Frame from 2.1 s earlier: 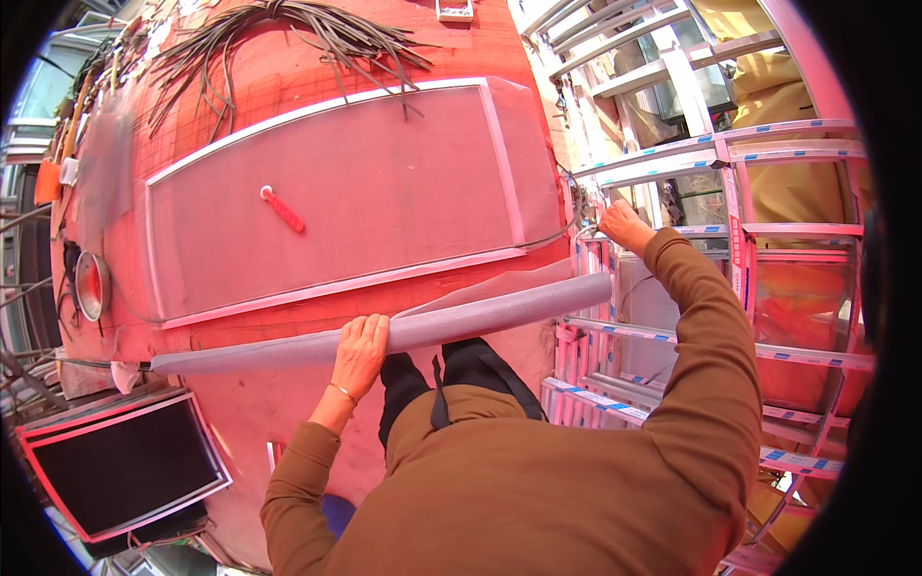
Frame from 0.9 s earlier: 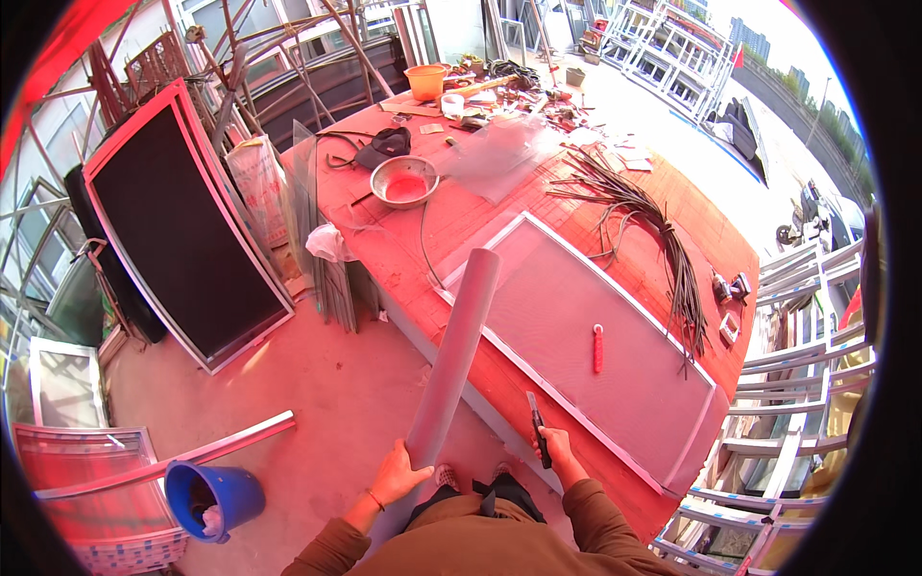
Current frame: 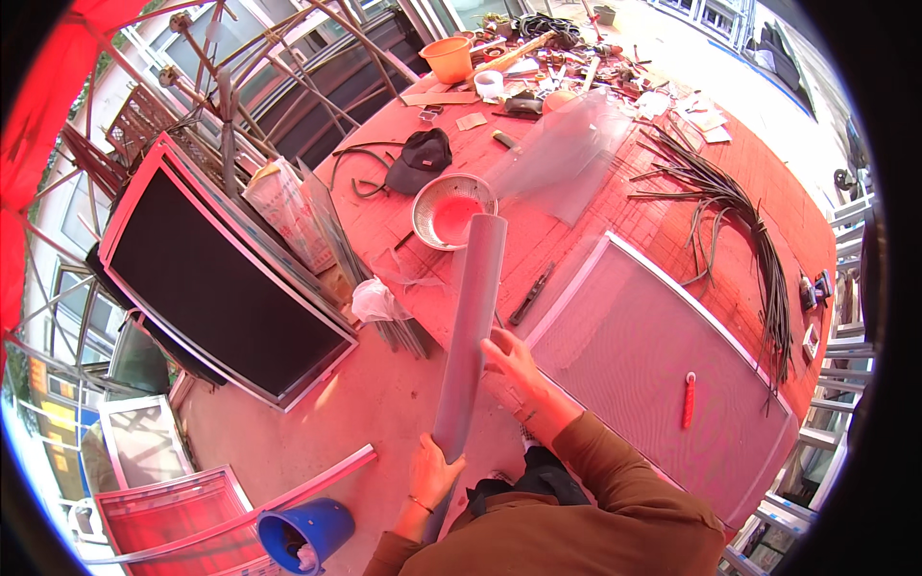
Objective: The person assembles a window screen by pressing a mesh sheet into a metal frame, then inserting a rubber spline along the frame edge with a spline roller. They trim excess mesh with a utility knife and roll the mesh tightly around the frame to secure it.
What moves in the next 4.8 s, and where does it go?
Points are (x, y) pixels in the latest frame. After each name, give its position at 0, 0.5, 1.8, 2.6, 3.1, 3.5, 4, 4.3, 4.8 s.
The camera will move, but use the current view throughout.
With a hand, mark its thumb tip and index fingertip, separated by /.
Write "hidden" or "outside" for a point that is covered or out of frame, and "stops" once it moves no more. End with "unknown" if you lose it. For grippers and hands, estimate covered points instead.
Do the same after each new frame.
long gray mesh roll: (461, 382) (500, 322) (514, 260) (445, 296) (534, 320) (533, 399) (578, 400) (579, 405) (577, 411)
translucent gray mesh offcut sheet: (565, 158) (565, 158) (565, 158) (602, 137) (592, 318) (578, 354) (593, 333) (578, 342) (596, 334)
left hand: (466, 457)/(436, 443) (436, 407)/(468, 422) (466, 415)/(464, 386) (435, 442)/(408, 412) (449, 418)/(452, 376) (494, 418)/(512, 385) (488, 440)/(504, 406) (492, 449)/(506, 417) (516, 434)/(533, 403)
right hand: (487, 338)/(485, 330) (499, 296)/(498, 297) (539, 212)/(526, 216) (643, 193)/(639, 188) (553, 404)/(550, 405) (521, 435)/(515, 437) (664, 360)/(674, 356) (660, 358)/(665, 356) (682, 361)/(682, 361)

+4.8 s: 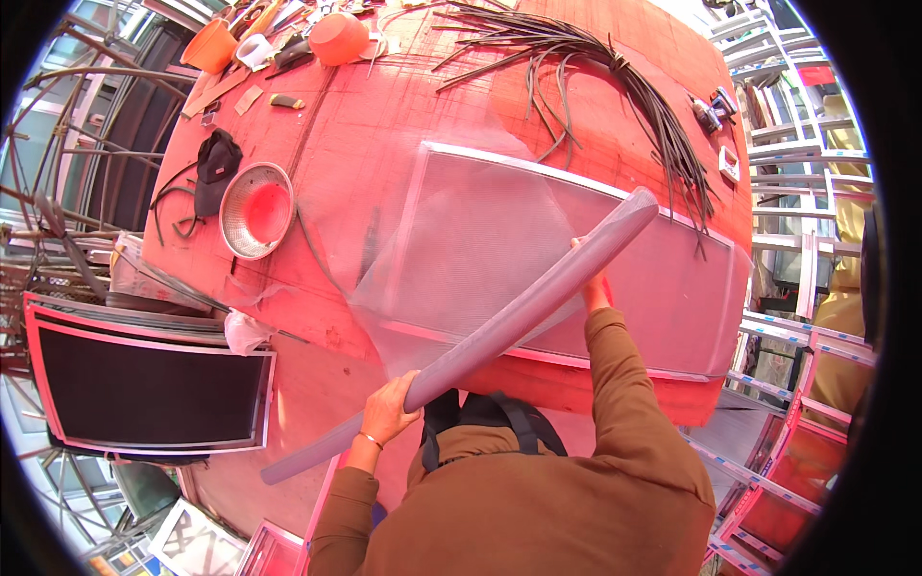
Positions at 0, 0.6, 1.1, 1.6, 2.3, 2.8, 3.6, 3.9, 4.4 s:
long gray mesh roll: (473, 350) (471, 343) (456, 347) (456, 351) (450, 344) (442, 339) (451, 327) (437, 332) (434, 323)
translucent gray mesh offcut sheet: (464, 252) (469, 258) (451, 260) (451, 261) (453, 250) (443, 245) (452, 245) stops
left hand: (418, 404)/(416, 370) (428, 381)/(430, 346) (439, 371)/(446, 336) (456, 375)/(447, 339) (437, 359)/(437, 331) (445, 354)/(442, 327) (436, 340)/(438, 315) (433, 352)/(415, 318) (425, 337)/(381, 298)
right hand: (575, 241)/(576, 239) (593, 268)/(598, 258) (522, 349)/(516, 328) (513, 352)/(500, 334) (493, 337)/(491, 316) (484, 307)/(493, 306) (556, 298)/(543, 275) (556, 313)/(554, 283) (551, 300)/(561, 268)

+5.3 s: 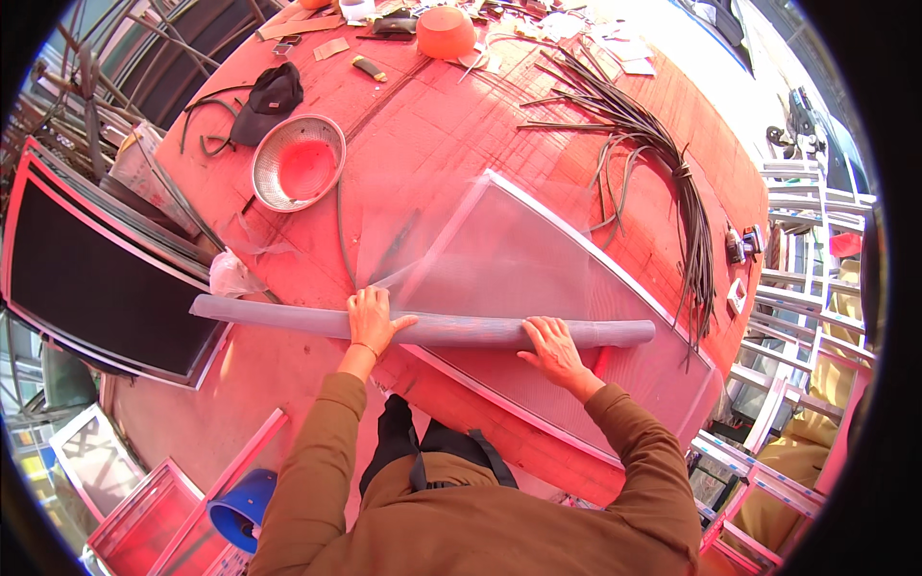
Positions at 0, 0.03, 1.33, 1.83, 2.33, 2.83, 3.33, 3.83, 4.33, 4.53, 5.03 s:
long gray mesh roll: (428, 330) (428, 329) (458, 424) (410, 444) (374, 452) (335, 435) (286, 402) (275, 419) (280, 408) (304, 363) (298, 335)
translucent gray mesh offcut sheet: (483, 262) (483, 263) (477, 422) (430, 443) (392, 450) (345, 426) (293, 391) (277, 414) (282, 399) (309, 353) (301, 328)
left hand: (414, 319)/(385, 297) (415, 319)/(387, 299) (386, 481)/(406, 440) (339, 488)/(347, 459) (316, 494)/(337, 460) (290, 498)/(311, 463) (271, 470)/(277, 427) (258, 488)/(283, 460) (261, 484)/(287, 450) (287, 451)/(281, 409) (272, 435)/(277, 394)
right hand: (530, 348)/(539, 316) (522, 353)/(529, 320) (476, 430)/(461, 403) (425, 451)/(407, 424) (397, 460)/(374, 435) (358, 435)/(335, 422) (356, 372)/(382, 335) (280, 381)/(274, 371) (288, 351)/(290, 343) (298, 313)/(312, 308) (312, 264)/(315, 264)

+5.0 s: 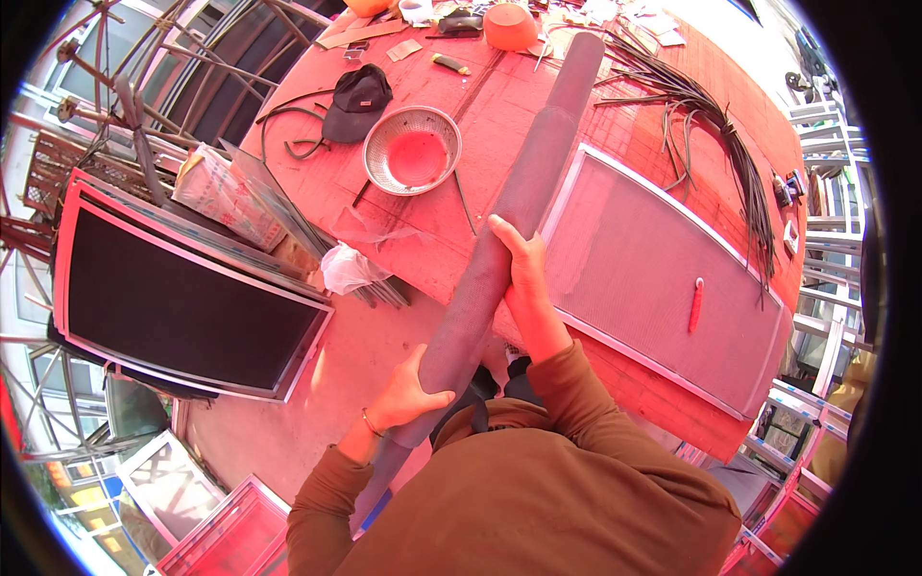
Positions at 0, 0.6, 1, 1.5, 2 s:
long gray mesh roll: (483, 288) (439, 284) (417, 290) (431, 309) (400, 280)
translucent gray mesh offcut sheet: (486, 281) (443, 277) (422, 283) (436, 298) (404, 274)
left hand: (454, 399)/(448, 359) (376, 367)/(416, 355) (359, 345)/(409, 341) (419, 335)/(425, 291) (374, 310)/(414, 297)
right hand: (498, 217)/(492, 221) (487, 200)/(473, 206) (477, 212)/(461, 218) (470, 233)/(466, 248) (404, 264)/(404, 247)

